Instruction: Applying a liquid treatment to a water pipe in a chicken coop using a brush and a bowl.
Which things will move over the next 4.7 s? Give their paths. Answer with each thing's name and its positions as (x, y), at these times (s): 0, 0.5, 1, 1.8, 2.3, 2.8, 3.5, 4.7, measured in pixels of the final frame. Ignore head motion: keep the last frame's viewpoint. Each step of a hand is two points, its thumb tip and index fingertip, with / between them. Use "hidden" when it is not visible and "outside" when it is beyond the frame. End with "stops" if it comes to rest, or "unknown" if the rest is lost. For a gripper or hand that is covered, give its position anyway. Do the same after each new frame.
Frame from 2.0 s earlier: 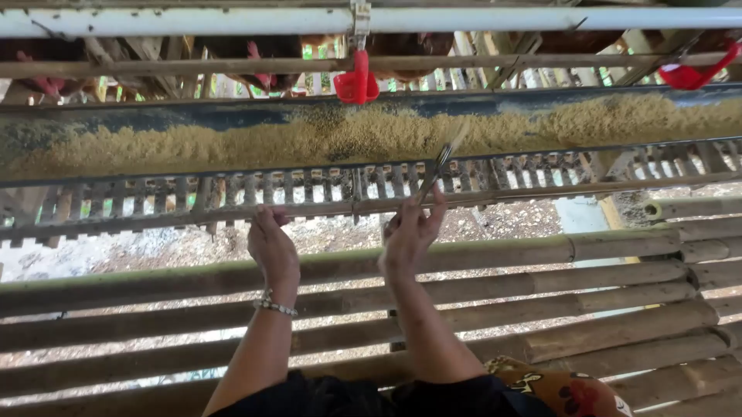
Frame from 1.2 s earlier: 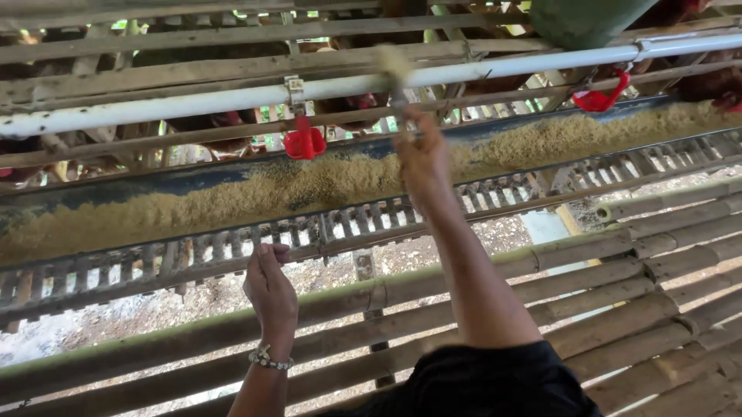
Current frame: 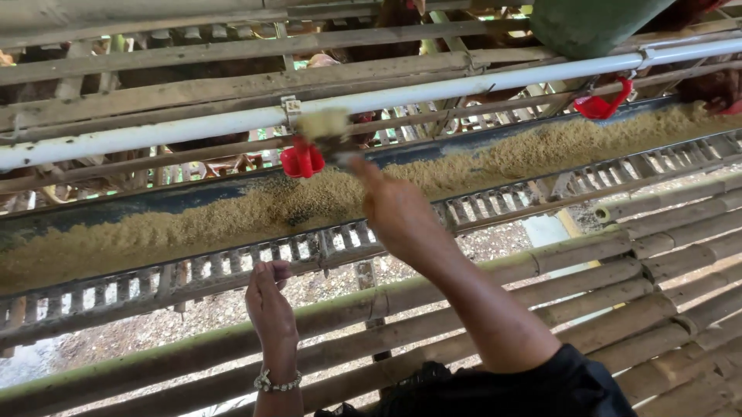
paintbrush with orange handle: (341, 151) (379, 234) (407, 165) (421, 132) (89, 179) (51, 162) (273, 74) (260, 182)
left hand: (259, 266)/(285, 266) (240, 269)/(271, 267) (222, 272)/(257, 265) (171, 283)/(210, 270) outside/(59, 327) outside outside/(23, 344) (44, 332)/(109, 300)
right hand: (365, 187)/(340, 161) (409, 263)/(399, 245) (436, 163)/(445, 157) (420, 131)/(416, 132) (87, 191)/(87, 185) (51, 147)/(64, 159) (278, 41)/(267, 34) (242, 205)/(241, 205)

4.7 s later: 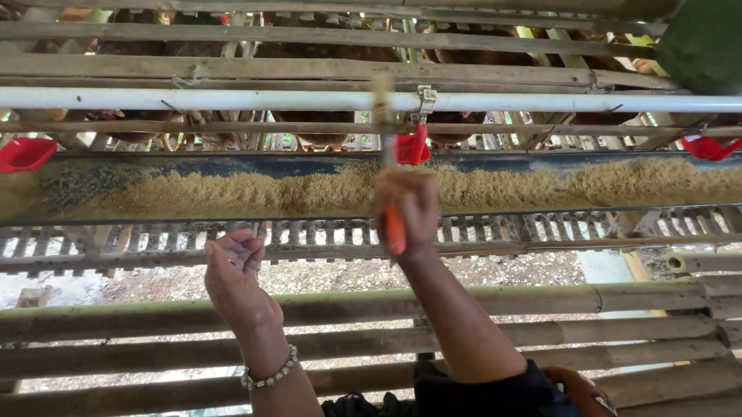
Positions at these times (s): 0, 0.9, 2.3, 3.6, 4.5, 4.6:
paintbrush with orange handle: (388, 156) (449, 160) (457, 158) (596, 74) (437, 181) (436, 165)
left hand: (205, 248)/(249, 234) (239, 240)/(279, 229) (309, 221)/(339, 217) (303, 226)/(330, 224) (290, 237)/(325, 228) (295, 241)/(330, 232)
right hand: (367, 174)/(366, 174) (447, 166)/(446, 170) (463, 176)/(461, 179) (578, 47)/(584, 50) (442, 179)/(445, 179) (424, 196)/(424, 190)

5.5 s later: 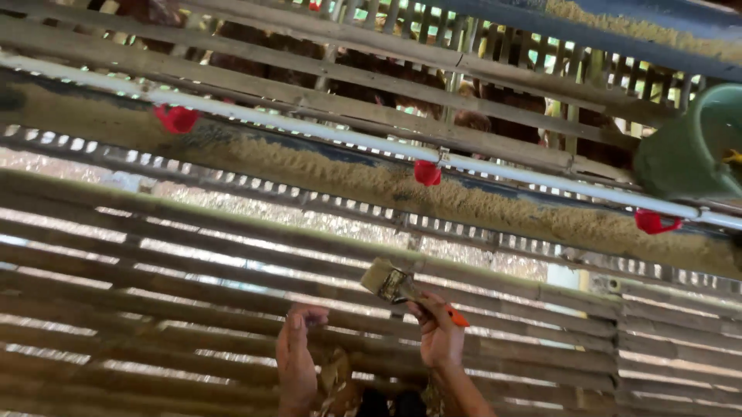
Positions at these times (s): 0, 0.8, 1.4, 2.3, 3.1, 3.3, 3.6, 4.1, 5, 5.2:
paintbrush with orange handle: (412, 294) (431, 189) (320, 176) (235, 157) (254, 125) (195, 126) (226, 137) (255, 155) (225, 103) (300, 113)
left hand: (294, 321)/(323, 319) (241, 260)/(270, 273) (206, 146)/(232, 161) (60, 114)/(86, 132) outside outside outside outside/(6, 140) (16, 122)/(40, 138) (38, 130)/(58, 145)
right hand: (430, 305)/(425, 298) (418, 200)/(427, 187) (327, 197)/(325, 176) (236, 175)/(238, 158) (236, 118)/(239, 124) (193, 138)/(182, 132) (209, 149)/(211, 137) (245, 164)/(237, 161) (223, 116)/(223, 105) (283, 124)/(286, 115)

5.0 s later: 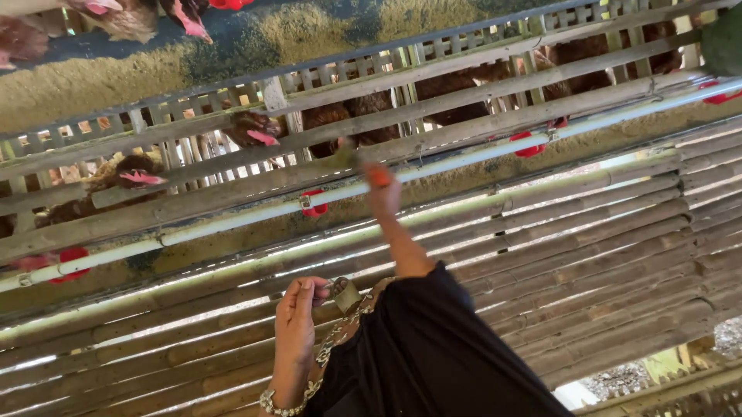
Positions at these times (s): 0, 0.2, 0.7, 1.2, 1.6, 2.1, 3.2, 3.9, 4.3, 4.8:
paintbrush with orange handle: (363, 163) (433, 143) (429, 168) (369, 194) (318, 218) (424, 189) (528, 118) (465, 104) (386, 144) (580, 90)
left hand: (310, 285)/(326, 285) (322, 281)/(336, 282) (349, 264)/(364, 266) (316, 275)/(334, 273) (321, 267)/(338, 266) (367, 253)/(382, 257) (474, 200)/(484, 205) (424, 185)/(437, 185) (410, 198)/(423, 199) (432, 179)/(443, 183)
right hand: (366, 175)/(363, 167) (421, 159)/(421, 150) (430, 169)/(427, 162) (350, 190)/(357, 192) (331, 232)/(317, 224) (421, 206)/(414, 200) (523, 131)/(518, 120) (472, 119)/(459, 117) (392, 150)/(389, 137) (566, 106)/(566, 100)

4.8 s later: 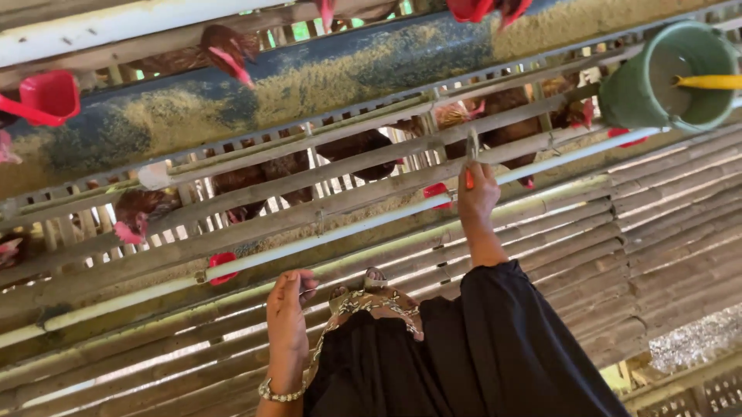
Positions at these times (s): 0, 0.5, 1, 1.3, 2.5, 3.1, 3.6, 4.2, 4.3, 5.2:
paintbrush with orange handle: (472, 158) (419, 187) (500, 174) (573, 174) (514, 185) (624, 151) (595, 153) outside (694, 103) (741, 109)
left hand: (297, 275)/(311, 276) (367, 245)/(381, 249) (492, 205)/(502, 208) (497, 210)/(506, 212) (478, 232)/(487, 234) (542, 197)/(550, 202) (603, 174)/(609, 177) (629, 158)/(636, 163) (639, 160)/(647, 165) (671, 161)/(681, 166)
right hand: (461, 172)/(460, 166) (428, 196)/(425, 188) (514, 184)/(510, 173) (563, 186)/(563, 180) (515, 191)/(516, 184) (615, 153)/(619, 151) (597, 155)/(598, 155) outside (691, 110)/(693, 106) (737, 116)/(737, 108)

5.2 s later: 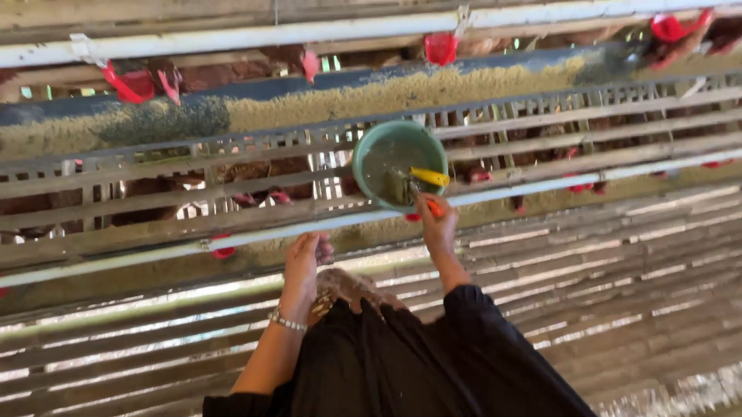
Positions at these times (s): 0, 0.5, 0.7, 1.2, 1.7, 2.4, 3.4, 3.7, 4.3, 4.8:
paintbrush with orange handle: (419, 196) (409, 185) (414, 188) (423, 187) (416, 178) (429, 191) (438, 185) (418, 187) (353, 232) (308, 232)
left hand: (311, 231)/(325, 237) (332, 236)/(344, 240) (339, 230)/(352, 235) (361, 219)/(372, 224) (358, 226)/(370, 229) (349, 219)/(363, 224) (300, 236)/(315, 238) (286, 231)/(299, 235) (252, 242)/(266, 246) (232, 263)/(248, 266)
right hand: (416, 201)/(416, 195) (407, 189)/(407, 185) (411, 189)/(411, 185) (422, 195)/(421, 190) (415, 187)/(415, 181) (429, 195)/(429, 190) (438, 196)/(438, 190) (416, 203)/(416, 196) (352, 236)/(353, 231) (301, 252)/(299, 248)

